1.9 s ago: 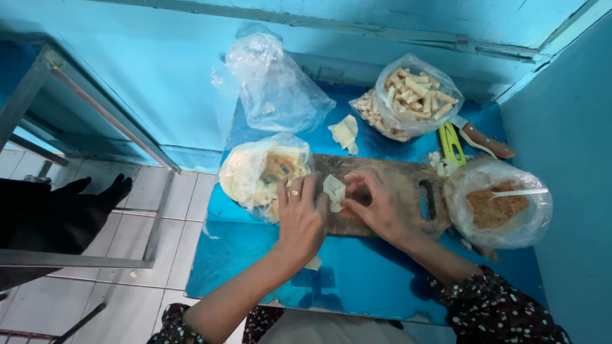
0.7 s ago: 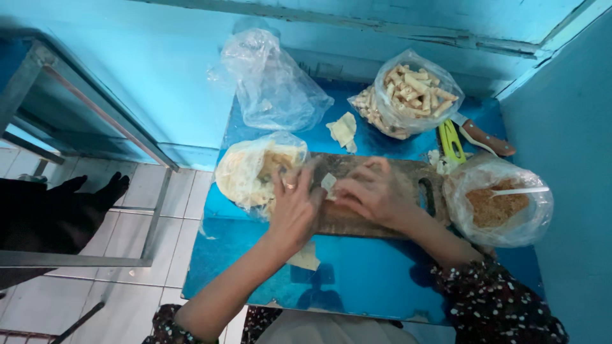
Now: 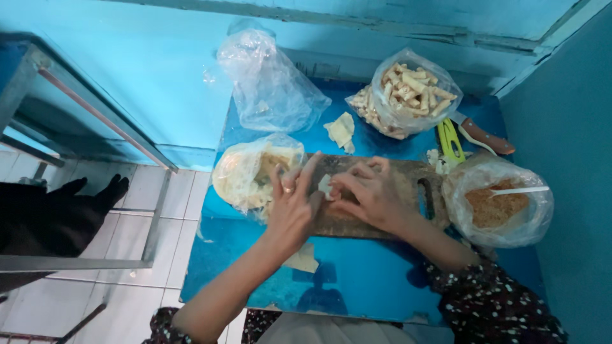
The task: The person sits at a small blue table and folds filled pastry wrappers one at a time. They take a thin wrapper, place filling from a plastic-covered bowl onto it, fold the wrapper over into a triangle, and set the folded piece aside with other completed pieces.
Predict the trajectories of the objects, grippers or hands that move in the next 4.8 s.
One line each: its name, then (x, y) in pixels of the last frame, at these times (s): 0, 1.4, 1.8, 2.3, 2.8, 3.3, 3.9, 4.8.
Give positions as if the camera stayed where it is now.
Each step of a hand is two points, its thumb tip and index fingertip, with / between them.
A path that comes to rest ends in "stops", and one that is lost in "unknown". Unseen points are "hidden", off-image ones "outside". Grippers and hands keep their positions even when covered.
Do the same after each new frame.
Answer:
small pale pastry wrapper: (326, 187) (325, 188) (320, 182) (326, 166) hidden hidden hidden hidden
small pale pastry wrapper: (302, 259) (302, 259) (302, 259) (302, 259) (302, 259) (302, 264) (355, 197) (348, 217)
left hand: (319, 203)/(316, 196) (319, 193)/(319, 184) (305, 176)/(310, 159) (290, 172)/(291, 154) (278, 269)/(275, 252) (287, 265)/(283, 254) (330, 190)/(341, 187) (335, 203)/(342, 180)
right hand: (334, 200)/(331, 180) (330, 196)/(332, 186) (321, 166)/(318, 153) (333, 165)/(333, 155) (474, 110)/(493, 73) (380, 196)/(372, 166) (366, 181)/(360, 160) (369, 183)/(355, 155)

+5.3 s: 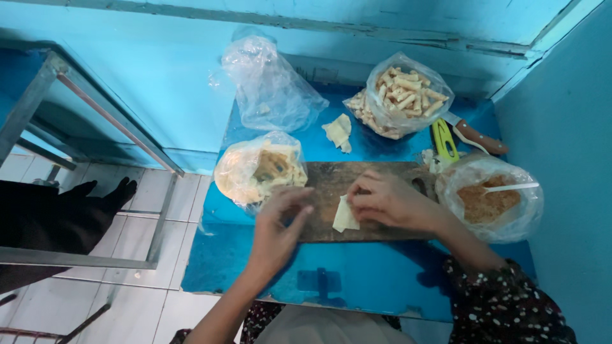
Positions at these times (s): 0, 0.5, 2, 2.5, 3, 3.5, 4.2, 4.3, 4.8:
small pale pastry wrapper: (345, 216) (349, 225) (341, 214) (339, 205) (332, 204) (332, 205) (324, 203) (318, 203) (318, 203)
left hand: (310, 213)/(311, 194) (344, 235)/(340, 215) (358, 249)/(332, 215) (364, 255)/(336, 213) (360, 255)/(332, 214) (354, 258)/(327, 213) (350, 261)/(328, 218) (349, 260)/(340, 231) (393, 342)/(412, 326)
right hand: (359, 222)/(358, 212) (358, 220)/(357, 212) (298, 178)/(280, 172) (354, 178)/(327, 183) (350, 208)/(334, 179) (423, 184)/(417, 161) (459, 216)/(450, 183) (460, 209)/(456, 183) (408, 194)/(418, 161)

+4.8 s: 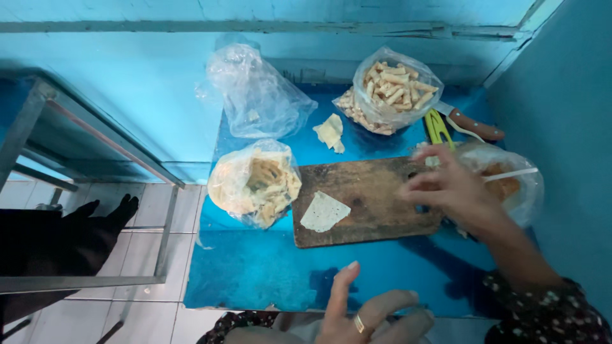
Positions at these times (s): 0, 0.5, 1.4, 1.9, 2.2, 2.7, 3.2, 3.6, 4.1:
small pale pastry wrapper: (324, 212) (324, 212) (324, 212) (324, 207) (326, 206) (322, 205) (317, 198) (316, 200) (321, 207)
left hand: (404, 340)/(420, 324) (302, 225)/(293, 218) (305, 222)/(300, 219) (309, 215)/(311, 206) (313, 214)/(315, 201) (312, 230)/(310, 212) (315, 210)/(310, 206) (315, 220)/(315, 210) (317, 218)/(314, 212)
right hand: (408, 194)/(415, 161) (320, 215)/(318, 187) (344, 206)/(339, 177) (342, 205)/(341, 174) (341, 204)/(342, 172) (336, 215)/(331, 186) (324, 208)/(318, 185) (332, 211)/(327, 196) (327, 214)/(327, 195)

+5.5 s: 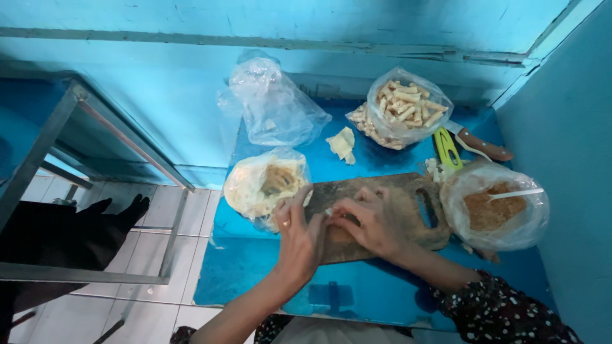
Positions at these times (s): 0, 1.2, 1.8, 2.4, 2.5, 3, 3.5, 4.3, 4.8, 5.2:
small pale pastry wrapper: (329, 214) (335, 183) (335, 190) (323, 204) (322, 207) (321, 212) (323, 216) hidden hidden hidden
torn pale pastry wrapper: (341, 144) (341, 144) (341, 144) (341, 144) (341, 144) (341, 144) (341, 144) (339, 131) (325, 226) (308, 236)
left hand: (325, 224)/(322, 214) (297, 199)/(294, 177) (326, 205)/(328, 184) (313, 211)/(317, 197) (320, 214)/(318, 198) (320, 216)/(319, 206) (331, 222)/(318, 197) (291, 223)/(267, 190) (330, 212)/(325, 186) (311, 226)/(312, 208)
right hand: (338, 225)/(336, 213) (344, 186)/(342, 161) (345, 196)/(346, 151) (345, 192)/(334, 159) (343, 194)/(333, 165) (340, 212)/(333, 173) (336, 231)/(327, 207) (340, 125)/(331, 104) (359, 185)/(346, 164) (413, 150)/(419, 136)

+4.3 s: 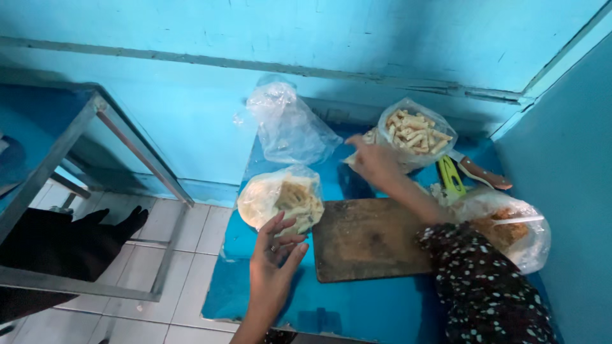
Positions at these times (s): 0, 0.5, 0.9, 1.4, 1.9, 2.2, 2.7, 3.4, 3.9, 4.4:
torn pale pastry wrapper: (351, 161) (338, 251) (320, 261) (310, 257) (333, 243) (344, 224) (360, 225) (354, 244) (348, 239) (345, 246)
triangular pastry wrapper piece: hidden hidden hidden hidden hidden (335, 229) (284, 241) (278, 244) stops
left hand: (304, 247)/(282, 213) (342, 238)/(336, 212) (323, 250)/(324, 233) (305, 247)/(305, 225) (304, 223)/(318, 203) (336, 242)/(334, 217) (287, 251)/(285, 238) (345, 252)/(337, 216) (333, 257)/(339, 236) (340, 275)/(340, 247)
right hand: (352, 154)/(344, 135) (371, 213)/(359, 192) (419, 182)/(425, 169) (434, 142)/(444, 128) (347, 255)/(342, 230) (356, 220)/(346, 212) (375, 205)/(363, 207) (358, 233)/(353, 203) (356, 231)/(352, 206) (304, 199)/(305, 194)

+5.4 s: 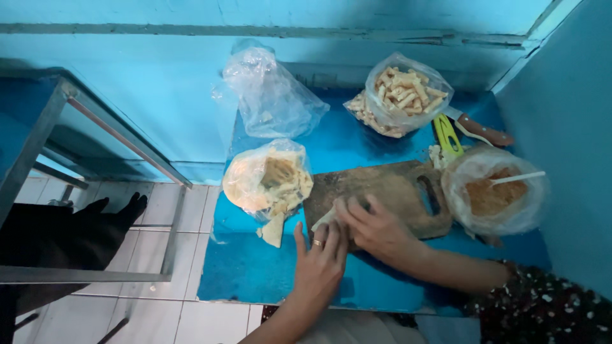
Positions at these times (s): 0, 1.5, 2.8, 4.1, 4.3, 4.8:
torn pale pastry wrapper: (326, 220) (341, 218) stops
left hand: (338, 252)/(339, 225) (314, 228)/(303, 226) (310, 237)/(314, 225) (318, 234)/(320, 218) (324, 231)/(326, 216) (327, 222)/(327, 203)
right hand: (355, 230)/(346, 210) (450, 193)/(464, 164) (466, 206)/(471, 183) (371, 222)/(368, 204) (363, 221)/(361, 203) (363, 218)/(364, 197)

